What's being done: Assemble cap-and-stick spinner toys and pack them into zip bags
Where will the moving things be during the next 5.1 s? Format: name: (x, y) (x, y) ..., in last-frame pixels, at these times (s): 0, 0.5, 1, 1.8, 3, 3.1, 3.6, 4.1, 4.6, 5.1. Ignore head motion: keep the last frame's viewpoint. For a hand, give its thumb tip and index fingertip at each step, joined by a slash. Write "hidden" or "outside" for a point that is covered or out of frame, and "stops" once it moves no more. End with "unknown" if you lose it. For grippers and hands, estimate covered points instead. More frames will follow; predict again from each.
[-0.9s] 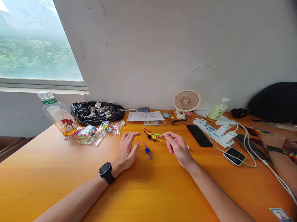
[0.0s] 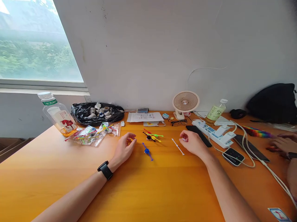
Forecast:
blue cap-and-stick spinner: (147, 151) (147, 151) (147, 151) (147, 151) (147, 151) (147, 151) (147, 151) (147, 150) (147, 144) (150, 138)
white plastic stick: (178, 146) (178, 146) (178, 144) (174, 142) (159, 149) (160, 146) (157, 150) (156, 152) (154, 146) (155, 141)
left hand: (136, 139)/(136, 138) (136, 139)/(137, 139) (136, 139)/(137, 139) (136, 139)/(137, 140) (136, 139)/(137, 139) (136, 139)/(137, 140) (136, 139)/(137, 140) (136, 140)/(137, 140) (136, 139)/(137, 139) (145, 152)/(146, 149)
right hand: (180, 139)/(181, 139) (171, 142)/(174, 143) (179, 143)/(179, 145) (171, 141)/(173, 140) (161, 147)/(161, 148) (161, 145)/(160, 145) (159, 149)/(158, 150) (159, 152)/(156, 152) (157, 147)/(154, 149) (158, 141)/(154, 142)

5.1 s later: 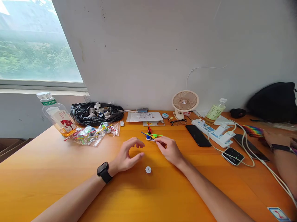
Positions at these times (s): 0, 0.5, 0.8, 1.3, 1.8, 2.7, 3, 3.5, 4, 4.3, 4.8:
white plastic stick: (155, 141) (153, 141) (149, 144) (148, 148) (148, 149) (148, 149) (149, 150) (149, 149) (147, 149) (149, 154) (149, 154)
white round cap: (148, 170) (147, 150) (146, 150) (147, 150) (147, 151) (148, 150) (148, 151) (148, 151) (148, 151) (148, 154) (148, 154)
left hand: (144, 152)/(144, 148) (147, 152)/(149, 150) (144, 146)/(142, 142) (144, 149)/(149, 150) (145, 151)/(147, 151) (147, 153)/(149, 151) (147, 155)/(149, 154) (143, 153)/(147, 145) (145, 152)/(151, 150) (139, 142)/(140, 136) (138, 140)/(139, 138)
right hand: (157, 141)/(153, 142) (156, 140)/(155, 140) (153, 145)/(152, 144) (151, 150)/(147, 151) (150, 150)/(147, 152) (151, 150)/(149, 152) (153, 151)/(151, 156) (155, 143)/(154, 140) (153, 149)/(149, 150) (156, 139)/(153, 145) (164, 132)/(162, 139)

